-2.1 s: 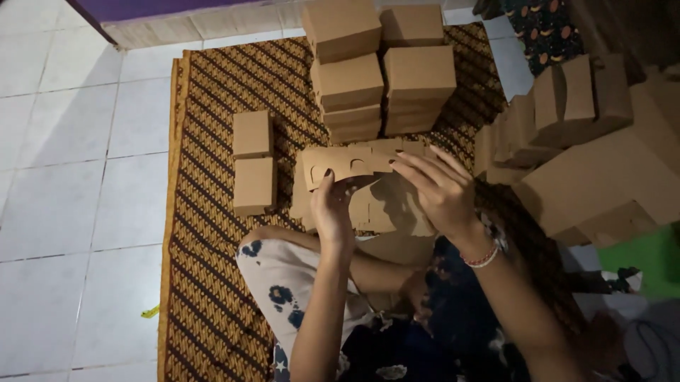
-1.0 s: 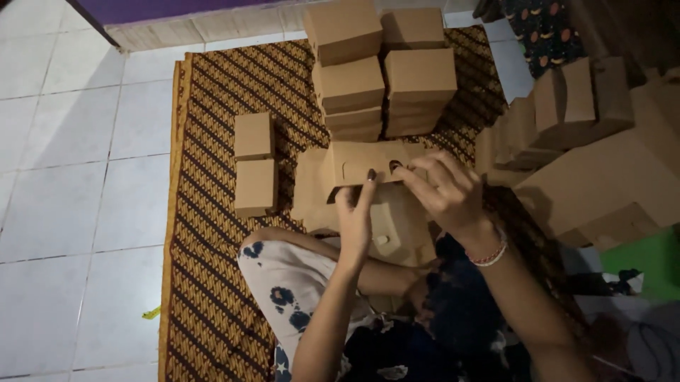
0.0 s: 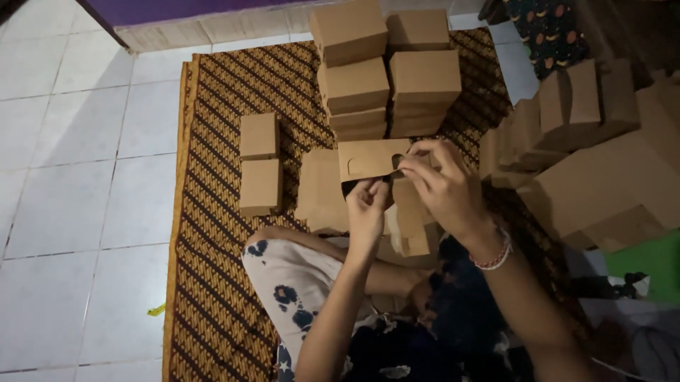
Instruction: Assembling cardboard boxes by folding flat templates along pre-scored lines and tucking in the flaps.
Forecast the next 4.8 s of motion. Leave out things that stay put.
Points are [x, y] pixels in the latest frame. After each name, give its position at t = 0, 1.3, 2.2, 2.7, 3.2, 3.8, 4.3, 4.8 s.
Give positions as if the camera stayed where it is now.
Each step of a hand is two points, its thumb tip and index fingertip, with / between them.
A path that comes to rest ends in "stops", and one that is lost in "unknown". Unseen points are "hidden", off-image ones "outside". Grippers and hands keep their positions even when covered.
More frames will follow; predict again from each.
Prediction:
right hand: [405, 163]/[407, 166] [402, 164]/[404, 167] [402, 167]/[410, 164] [403, 164]/[409, 162] [398, 161]/[408, 161] [395, 170]/[405, 167] [394, 170]/[410, 169] [396, 177]/[406, 175]

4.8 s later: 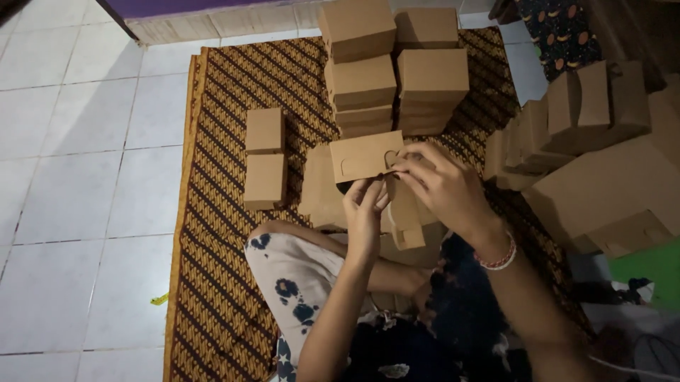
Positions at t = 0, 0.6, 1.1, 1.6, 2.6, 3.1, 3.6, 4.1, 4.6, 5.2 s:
brown cardboard box with tab locks: [375, 168] [379, 172] [388, 188] [405, 190] [413, 174] [403, 181] [400, 186] [392, 199] [382, 198] [386, 197]
left hand: [381, 181]/[380, 169] [373, 175]/[373, 170] [334, 172]/[354, 172] [342, 172]/[361, 173] [332, 202]/[312, 181] [344, 226]/[349, 217] [352, 221]/[349, 207] [355, 210]/[348, 189] [347, 188]/[316, 175] [348, 194]/[323, 184]
right hand: [399, 174]/[409, 172] [406, 186]/[398, 168] [444, 185]/[451, 146] [468, 203]/[440, 183] [452, 165]/[463, 163] [443, 172]/[459, 156] [475, 173]/[478, 144] [437, 197]/[439, 172] [449, 202]/[422, 179] [453, 220]/[424, 181]

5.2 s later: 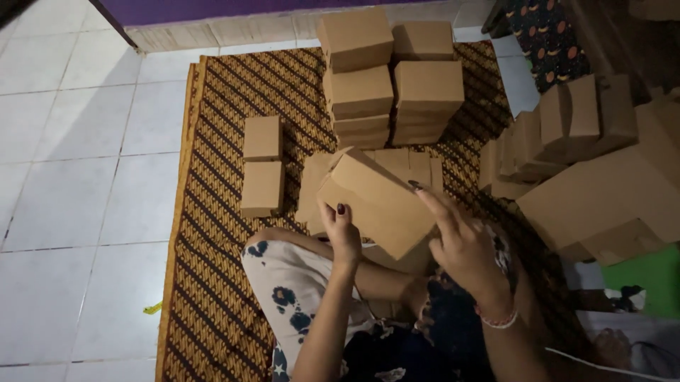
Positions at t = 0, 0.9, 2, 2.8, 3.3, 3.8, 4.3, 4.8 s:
brown cardboard box with tab locks: [380, 204] [386, 210] [460, 43] [433, 33] stops
brown cardboard box template: [391, 162] [391, 162] [391, 162] [391, 162] [391, 162] [391, 162] [391, 162] [376, 192]
left hand: [343, 200]/[318, 190] [348, 202]/[329, 169] [341, 230]/[367, 219] [342, 227]/[372, 223] [342, 225]/[372, 220] [340, 230]/[371, 224] [340, 238]/[361, 225] [340, 238]/[363, 226]
right hand: [446, 226]/[417, 187] [411, 245]/[411, 226] [494, 54]/[504, 42] [469, 31]/[472, 21] [469, 34]/[477, 23] [442, 180]/[446, 170] [410, 212]/[428, 213] [425, 203]/[430, 207]

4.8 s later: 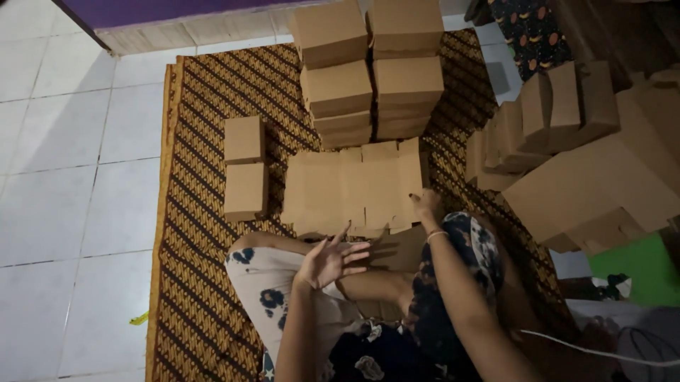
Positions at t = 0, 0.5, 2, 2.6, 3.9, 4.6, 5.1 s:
brown cardboard box template: [356, 191] [353, 191] [330, 247] [313, 242] [325, 209] [323, 212] [321, 214]
left hand: [327, 237]/[350, 224] [333, 234]/[347, 223] [306, 259]/[313, 232] [323, 218]/[328, 235] [371, 233]/[363, 212] [371, 229]/[362, 209] [374, 229]/[364, 205]
right hand: [414, 196]/[419, 200] [421, 193]/[421, 183] [402, 203]/[391, 195] [387, 211]/[377, 211] [393, 206]/[400, 211] [382, 209]/[389, 217] [390, 208]/[391, 213]

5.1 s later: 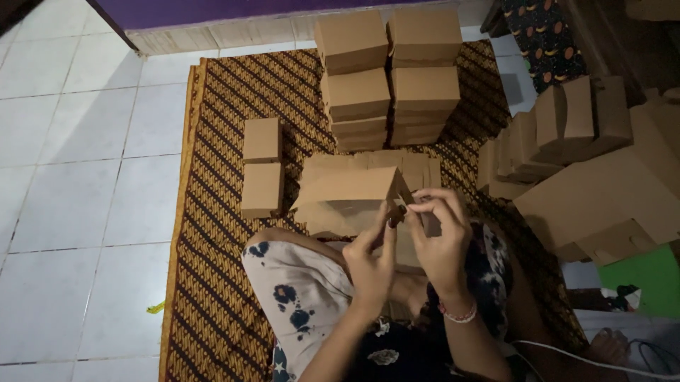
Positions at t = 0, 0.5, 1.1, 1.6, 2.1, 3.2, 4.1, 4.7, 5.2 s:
brown cardboard box template: [361, 191] [360, 195] [386, 196] [384, 207] [364, 197] [349, 201] [345, 200] [342, 194] [351, 190]
left hand: [392, 225]/[383, 200] [399, 228]/[397, 200] [338, 215]/[339, 206] [394, 242]/[389, 247] [401, 249]/[382, 245] [411, 192]/[408, 219] [407, 212]/[392, 196] [397, 207]/[388, 186] [390, 204]/[393, 198]
right hand: [408, 204]/[409, 210] [407, 206]/[408, 208] [458, 190]/[455, 195] [482, 199]/[480, 177] [401, 242]/[394, 235] [416, 196]/[415, 196] [417, 191]/[415, 193] [413, 191]/[406, 189] [411, 203]/[407, 198]

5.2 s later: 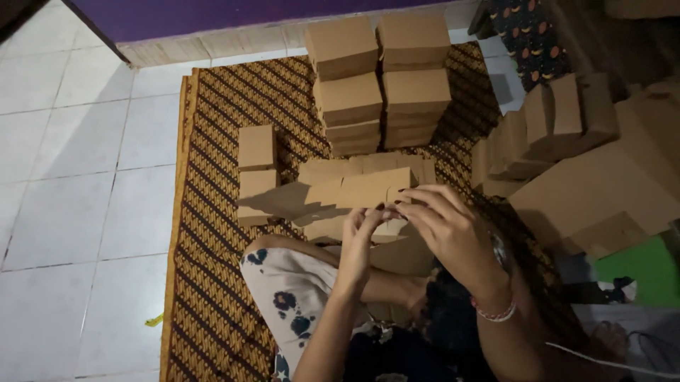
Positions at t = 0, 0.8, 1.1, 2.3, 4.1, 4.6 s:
brown cardboard box template: [345, 197] [367, 209] [389, 216] [360, 207] [347, 221] [350, 220]
left hand: [385, 209]/[387, 203] [393, 217]/[394, 207] [339, 198]/[368, 210] [361, 207]/[365, 196] [354, 223]/[355, 208] [354, 222]/[363, 201]
right hand: [405, 208]/[401, 203] [416, 198]/[404, 197] [419, 202]/[408, 206] [412, 189]/[404, 187] [389, 196]/[387, 194] [392, 199]/[394, 201]

